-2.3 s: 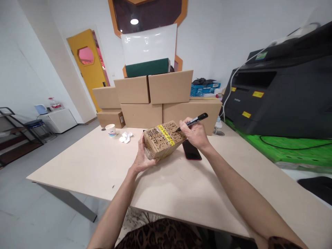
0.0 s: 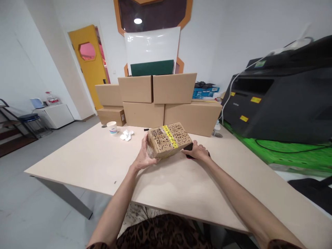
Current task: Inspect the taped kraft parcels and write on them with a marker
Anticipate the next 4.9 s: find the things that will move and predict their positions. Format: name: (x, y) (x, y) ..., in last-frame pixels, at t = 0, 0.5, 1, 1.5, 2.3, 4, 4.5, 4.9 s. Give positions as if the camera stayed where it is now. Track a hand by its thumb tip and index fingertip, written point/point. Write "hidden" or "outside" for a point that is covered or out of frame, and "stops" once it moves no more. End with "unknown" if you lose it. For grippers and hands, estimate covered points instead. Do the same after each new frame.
small kraft parcel with yellow tape and black marks: (169, 140) (166, 140) (165, 140) (159, 142) (158, 143) (166, 140) stops
smartphone with red case: (190, 149) (189, 148) (214, 138) hidden hidden (187, 149) (186, 150) (185, 151)
right hand: (182, 151)/(193, 144) (188, 143)/(192, 145) (209, 140)/(212, 133) (188, 144)/(187, 136) (185, 142)/(184, 133) (184, 144)/(187, 146) (184, 152)/(186, 149) (186, 152)/(186, 148)

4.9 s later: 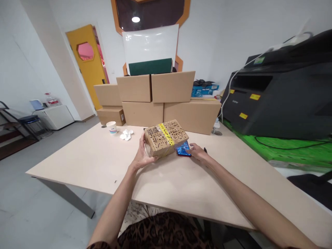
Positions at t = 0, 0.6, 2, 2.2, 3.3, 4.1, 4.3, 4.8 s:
small kraft parcel with yellow tape and black marks: (165, 138) (164, 137) (160, 143) (160, 140) (163, 142) (160, 144) (159, 150) (161, 143)
black marker pen: (205, 151) (204, 156) hidden hidden hidden hidden (193, 146) (193, 146)
left hand: (159, 160)/(144, 131) (159, 159)/(144, 130) (134, 137)/(142, 133) (132, 137)/(142, 133) (141, 141)/(151, 135) (140, 142)/(143, 134) (145, 141)/(148, 140) (139, 140)/(148, 139)
right hand: (186, 150)/(186, 146) (203, 156)/(201, 149) (186, 140)/(175, 140) (190, 138)/(178, 138) (195, 136)/(183, 137) (188, 141)/(180, 136) (179, 145)/(175, 141) (177, 147)/(171, 143)

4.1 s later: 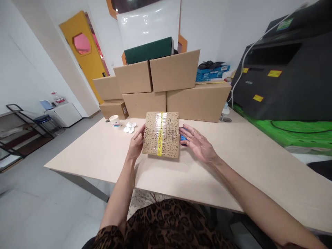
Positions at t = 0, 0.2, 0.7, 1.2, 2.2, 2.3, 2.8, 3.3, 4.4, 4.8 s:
small kraft parcel with yellow tape and black marks: (162, 135) (162, 141) (163, 134) (164, 137) (164, 130) (165, 130) (166, 126) (165, 136) (167, 132) (162, 128)
left hand: (141, 135)/(145, 126) (147, 133)/(151, 131) (141, 133)/(150, 130) (134, 131)/(145, 126) (143, 140)/(151, 129) (145, 140)/(152, 130) (152, 145)/(155, 130) (151, 141)/(157, 131) (150, 131)/(153, 126) (144, 129)/(148, 129)
right hand: (191, 130)/(183, 126) (182, 135)/(178, 131) (180, 137)/(175, 133) (178, 139)/(174, 139) (179, 142)/(174, 136) (177, 143)/(174, 137) (180, 142)/(177, 130) (181, 139)/(178, 131) (181, 136)/(183, 125) (181, 133)/(180, 128)

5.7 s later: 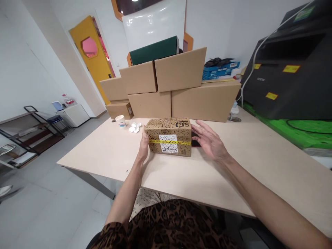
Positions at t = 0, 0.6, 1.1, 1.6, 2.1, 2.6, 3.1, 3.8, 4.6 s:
small kraft parcel with yellow tape and black marks: (169, 137) (175, 133) (173, 130) (181, 131) (178, 132) (175, 134) (166, 135) (161, 134) hidden
black marker pen: hidden hidden hidden hidden hidden hidden hidden (206, 138) (212, 116)
left hand: (146, 134)/(146, 123) (148, 133)/(154, 126) (151, 134)/(155, 129) (148, 136)/(161, 134) (151, 136)/(155, 133) (149, 141)/(149, 126) (159, 152)/(141, 130) (157, 150)/(140, 130) unknown
right hand: (199, 129)/(196, 122) (195, 130)/(192, 124) (203, 125)/(197, 124) (210, 123)/(202, 119) (203, 125)/(195, 123) (195, 125)/(191, 126) (189, 118)/(183, 123) (204, 138)/(202, 132) (204, 113)/(210, 117)

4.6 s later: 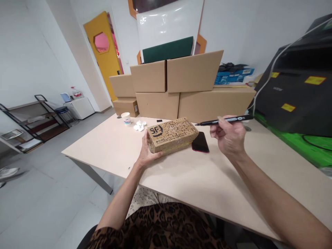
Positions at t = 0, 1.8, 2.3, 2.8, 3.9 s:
black marker pen: (224, 121) (178, 129) (180, 128) (180, 128) (175, 124)
right hand: (216, 118)/(221, 122) (164, 132)/(171, 137) (167, 131)/(172, 136) (168, 133)/(174, 136) (163, 126)/(170, 131)

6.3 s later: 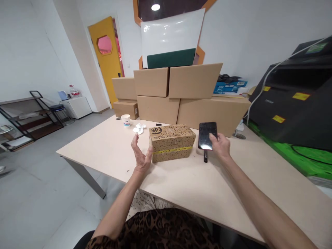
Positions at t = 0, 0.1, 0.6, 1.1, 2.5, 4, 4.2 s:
smartphone with red case: (208, 136) (212, 131) (167, 139) (163, 140) (163, 139) hidden hidden
left hand: (152, 148)/(136, 135) (158, 155)/(146, 142) (169, 151)/(165, 139) (164, 151)/(158, 138) (165, 150)/(162, 138) (147, 149)/(143, 140) (147, 148)/(143, 141)
right hand: (209, 132)/(208, 134) (214, 130)/(212, 128) (171, 138)/(173, 132) (168, 139)/(170, 133) (168, 138)/(170, 133) unknown

